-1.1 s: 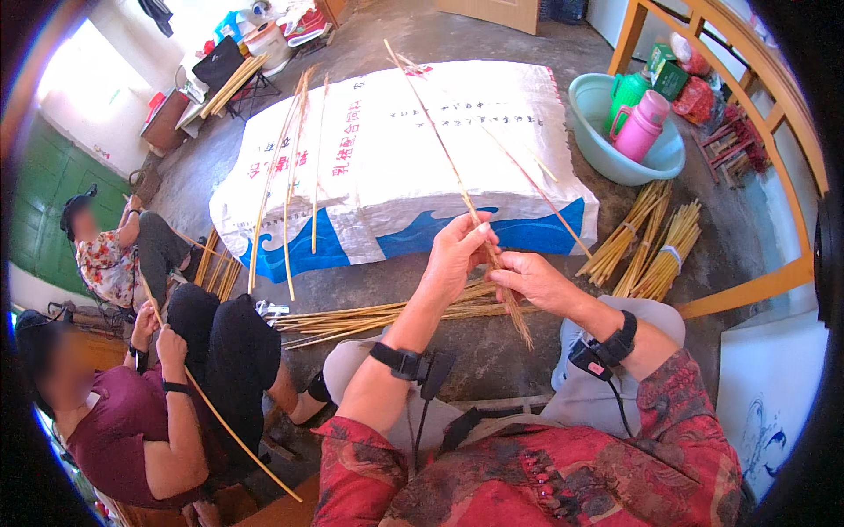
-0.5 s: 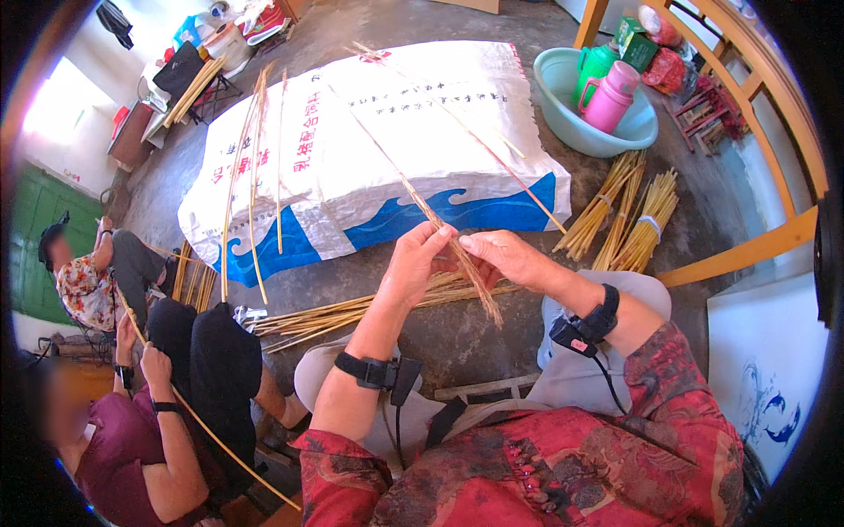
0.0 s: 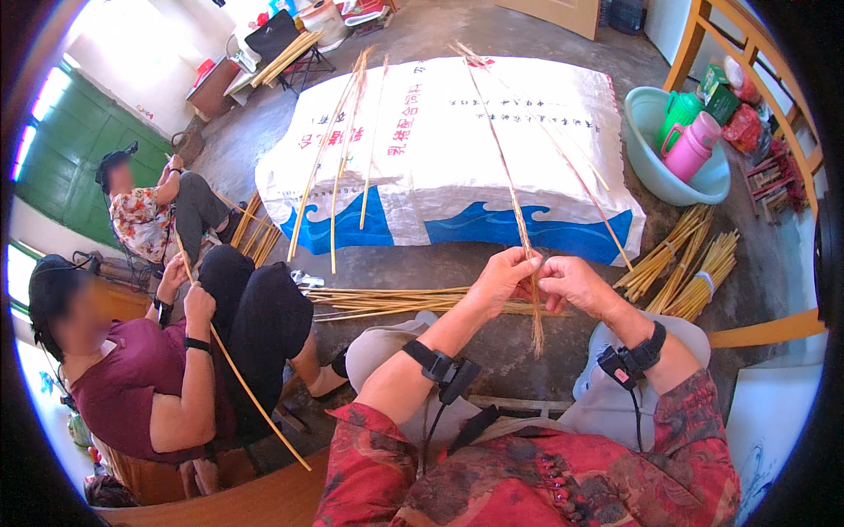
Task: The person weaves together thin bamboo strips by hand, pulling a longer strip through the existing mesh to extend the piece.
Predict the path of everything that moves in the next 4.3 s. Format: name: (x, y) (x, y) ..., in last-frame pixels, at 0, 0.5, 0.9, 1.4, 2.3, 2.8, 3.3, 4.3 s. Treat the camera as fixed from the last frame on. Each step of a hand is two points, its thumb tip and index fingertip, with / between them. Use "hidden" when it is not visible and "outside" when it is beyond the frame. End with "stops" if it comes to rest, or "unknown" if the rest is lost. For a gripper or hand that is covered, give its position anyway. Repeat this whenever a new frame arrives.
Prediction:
long straw stalk with feathery seed head: (516, 206) (516, 192) (492, 189) (502, 191) (494, 193) stops
left hand: (536, 258)/(541, 261) (540, 260)/(542, 255) (538, 253)/(537, 251) (539, 249)/(537, 252) (529, 245)/(528, 247) (533, 248)/(533, 253) (536, 252)/(534, 253) (527, 246)/(525, 247)
right hand: (541, 283)/(542, 287) (545, 274)/(542, 273) (554, 264)/(555, 262) (567, 271)/(569, 272) (543, 261)/(543, 273) (549, 266)/(548, 271) (553, 260)/(550, 275) (569, 270)/(568, 285)

